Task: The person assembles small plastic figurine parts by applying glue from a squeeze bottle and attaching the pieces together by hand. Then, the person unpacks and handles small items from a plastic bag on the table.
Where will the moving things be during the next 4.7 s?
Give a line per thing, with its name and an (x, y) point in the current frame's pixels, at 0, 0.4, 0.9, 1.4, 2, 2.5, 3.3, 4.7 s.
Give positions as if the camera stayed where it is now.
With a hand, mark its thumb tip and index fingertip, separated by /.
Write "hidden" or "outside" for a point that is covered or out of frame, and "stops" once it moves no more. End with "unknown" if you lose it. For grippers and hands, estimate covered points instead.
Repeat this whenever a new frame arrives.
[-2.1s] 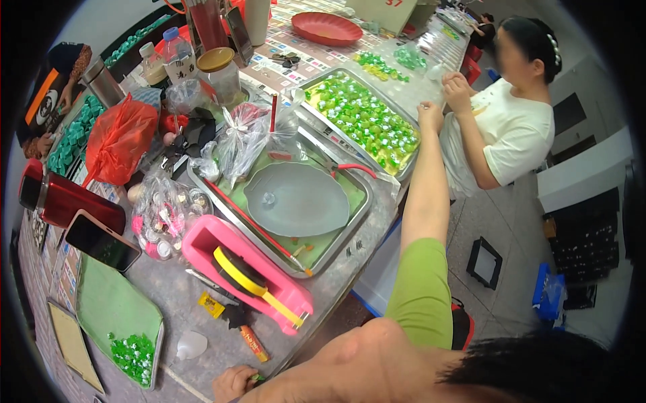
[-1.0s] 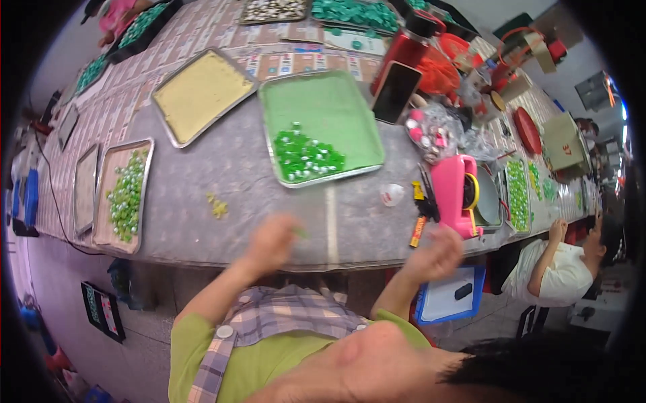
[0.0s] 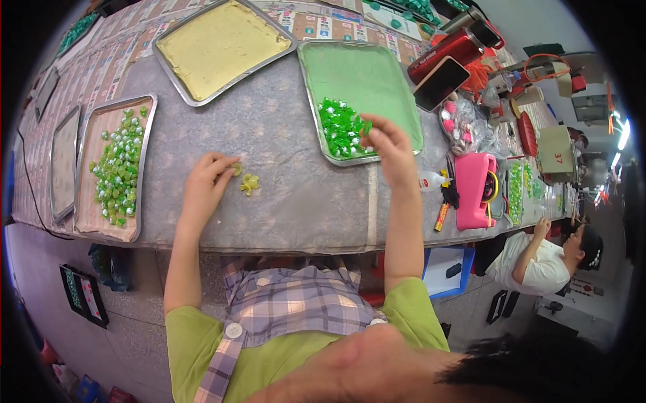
white squeeze glue bottle: (430, 181) (430, 181) (430, 181) (430, 181) (430, 181) (429, 181) (390, 225) (371, 227)
green and white figurine body: (366, 127) (364, 173) (350, 184) (331, 201) stops
yellow-green plastic shell: (236, 169) (240, 168) (229, 162) (296, 196) (328, 206) (305, 193) (315, 201) (319, 202)
left hand: (229, 169)/(233, 159) (237, 168)/(238, 161) (224, 156)/(229, 151) (293, 190)/(299, 184) (320, 201)/(332, 192) (293, 192)/(305, 178) (302, 200)/(314, 188) (306, 198)/(319, 190)
right hand: (373, 127)/(367, 120) (374, 173)/(365, 164) (355, 189)/(352, 181) (356, 212)/(358, 205) (336, 209)/(340, 202) (425, 182)/(438, 181) (384, 240)/(398, 218) (360, 237)/(381, 219)

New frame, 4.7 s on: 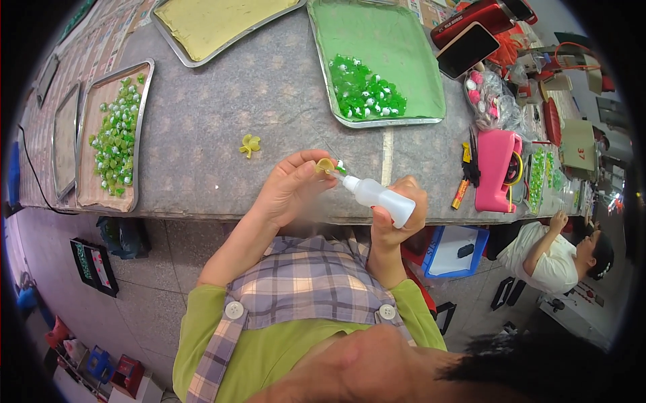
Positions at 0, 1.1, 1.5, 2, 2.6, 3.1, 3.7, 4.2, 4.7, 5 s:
white squeeze glue bottle: (382, 200) (412, 200) (458, 151) (450, 154) stops
green and white figurine body: (341, 167) (341, 167) (341, 167) (341, 165) (333, 171) (328, 168) (320, 169) (331, 177) (326, 175) (304, 165)
yellow-green plastic shell: (325, 166) (318, 163) (299, 152) (304, 152) (327, 169) (324, 169) (323, 171) (332, 179) (328, 175) (309, 166)
left hand: (311, 162)/(326, 153) (303, 160)/(317, 150) (285, 148)/(298, 141) (288, 147)/(301, 140) (320, 169)/(327, 158) (322, 177)/(323, 161) (319, 174)/(324, 155) (323, 177)/(331, 166) (320, 171)/(327, 162) (306, 161)/(312, 150)
right hand: (370, 210)/(396, 191) (410, 206)/(429, 190) (449, 146)/(459, 140) (350, 176)/(352, 162) (344, 179)/(343, 164) (340, 178)/(339, 165) (330, 187)/(338, 169) (328, 189)/(339, 172) (325, 182)/(331, 168) (306, 175)/(314, 156)

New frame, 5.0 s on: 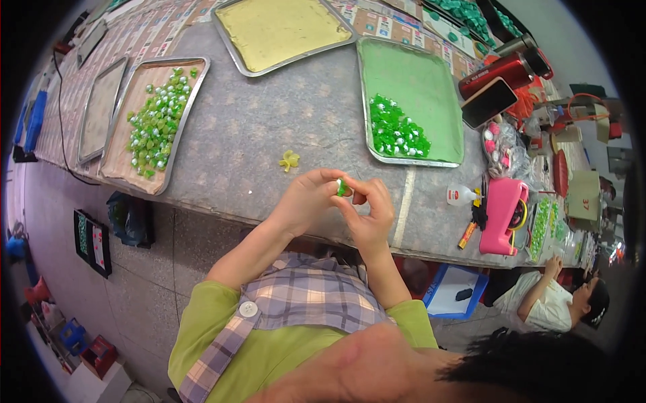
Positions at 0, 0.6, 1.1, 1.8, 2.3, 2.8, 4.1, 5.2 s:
white squeeze glue bottle: (461, 195) (461, 195) (461, 195) (461, 195) (468, 200) (400, 206) (421, 228) (414, 226)
green and white figurine body: (341, 186) (316, 167) (146, 105) hidden hidden hidden hidden hidden
yellow-green plastic shell: (344, 188) (316, 166) (145, 105) hidden hidden hidden hidden hidden
yellow-green plastic shell: hidden hidden (296, 157) hidden hidden (365, 186) (361, 190) (361, 194)
left hand: (342, 184)/(348, 175) (303, 161)/(310, 154) (157, 113)/(148, 101) (352, 203)/(358, 197) (350, 177)/(355, 174) (362, 187)/(372, 176) (348, 185)/(365, 180) (352, 189)/(362, 185)
right hand: (339, 196)/(351, 180) (349, 186)/(354, 166) (303, 161)/(304, 154) (385, 209)/(392, 194) (453, 196)/(463, 190) (380, 209)/(388, 192) (397, 235)/(425, 222) (388, 229)/(417, 221)

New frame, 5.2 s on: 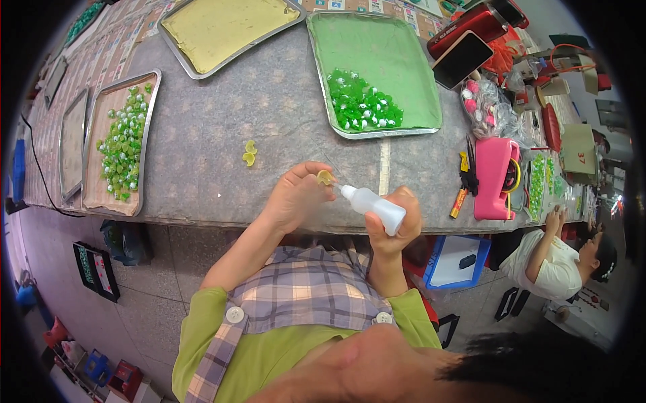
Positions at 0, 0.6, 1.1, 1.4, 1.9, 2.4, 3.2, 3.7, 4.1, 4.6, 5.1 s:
white squeeze glue bottle: (376, 208) (446, 157) (435, 156) stops
yellow-green plastic shell: (326, 178) (318, 170) (312, 166) (297, 166) (300, 167) (309, 170) (320, 176) (314, 173) (321, 176) (327, 178) (316, 180)
green and white figurine body: hidden hidden hidden hidden (381, 108) (329, 177) (334, 184) (316, 174) (319, 174) (326, 177) (315, 179)
left hand: (314, 175)/(327, 168) (303, 165)/(317, 161) (297, 161)/(312, 156) (282, 163)/(298, 157) (286, 165)/(302, 157) (294, 170)/(312, 160) (309, 177)/(320, 166) (311, 179)/(315, 165) (313, 175)/(316, 158) (320, 175)/(326, 164) (309, 177)/(315, 167)
right hand: (358, 211)/(388, 197) (437, 158)/(445, 150) (454, 153)/(473, 149) (410, 97)/(409, 89) (381, 119)/(381, 107) (344, 179)/(335, 167) (336, 194)/(343, 189) (322, 192)/(326, 185) (324, 190)/(334, 170) (331, 190)/(339, 175) (315, 191)/(322, 172)

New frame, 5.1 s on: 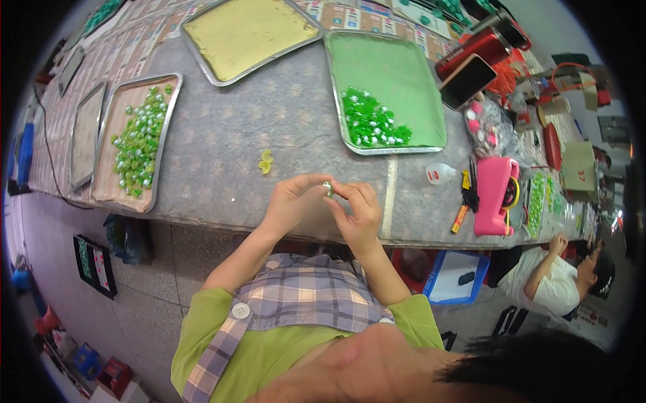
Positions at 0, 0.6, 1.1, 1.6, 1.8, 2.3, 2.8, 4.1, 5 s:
white squeeze glue bottle: (440, 173) (440, 173) (440, 173) (441, 172) (446, 176) (351, 195) (379, 194) (387, 213) (407, 214)
yellow-green plastic shell: (328, 189) (124, 137) hidden hidden hidden hidden hidden hidden hidden
green and white figurine body: (327, 188) (124, 137) hidden hidden hidden hidden hidden hidden hidden
yellow-green plastic shell: (266, 156) (266, 156) (266, 156) (283, 146) (289, 142) (310, 160) (331, 180) stops
left hand: (321, 187)/(327, 178) (129, 137)/(124, 133) (261, 155)/(257, 144) (271, 155)/(270, 149) (285, 145)/(291, 131) (331, 195)/(344, 177) (322, 183)/(331, 171) (315, 174)/(334, 168) (317, 176)/(334, 170)
right hand: (327, 200)/(334, 182) (377, 173)/(377, 163) (460, 198)/(461, 191) (436, 173)/(451, 166) (432, 173)/(442, 167) (341, 203)/(352, 186) (372, 204)/(374, 185) (370, 214)/(395, 206) (400, 212)/(420, 205)

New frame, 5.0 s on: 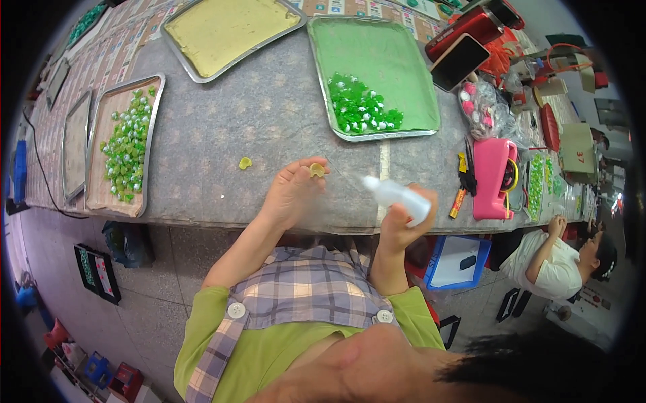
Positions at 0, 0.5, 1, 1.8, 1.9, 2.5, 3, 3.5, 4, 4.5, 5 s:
white squeeze glue bottle: (400, 200) (444, 162) stops
yellow-green plastic shell: (317, 170) (303, 160) (298, 156) (301, 155) (305, 160) (326, 164) (339, 171) (342, 173) (337, 179) (319, 182) (112, 166)
green and white figurine body: hidden hidden (370, 91) (341, 155) (332, 164) (352, 165) (353, 175) (345, 173) (335, 177) (318, 181) (112, 166)
left hand: (303, 168)/(322, 160) (290, 157)/(306, 149) (283, 152)/(301, 142) (288, 150)/(305, 142) (291, 153)/(310, 146) (305, 156)/(327, 149) (325, 168)/(340, 157) (334, 179)/(343, 161) (330, 179)/(337, 157) (314, 178)/(319, 171) (120, 161)/(116, 158)
right hand: (392, 199)/(413, 191) (432, 157)/(442, 152) (366, 98)/(373, 92) (339, 162)/(343, 144) (333, 170)/(334, 158) (355, 171)/(357, 152) (355, 181)/(362, 168) (345, 187)/(347, 178) (339, 187)/(344, 169) (324, 186)/(324, 172) (260, 164)/(251, 147)

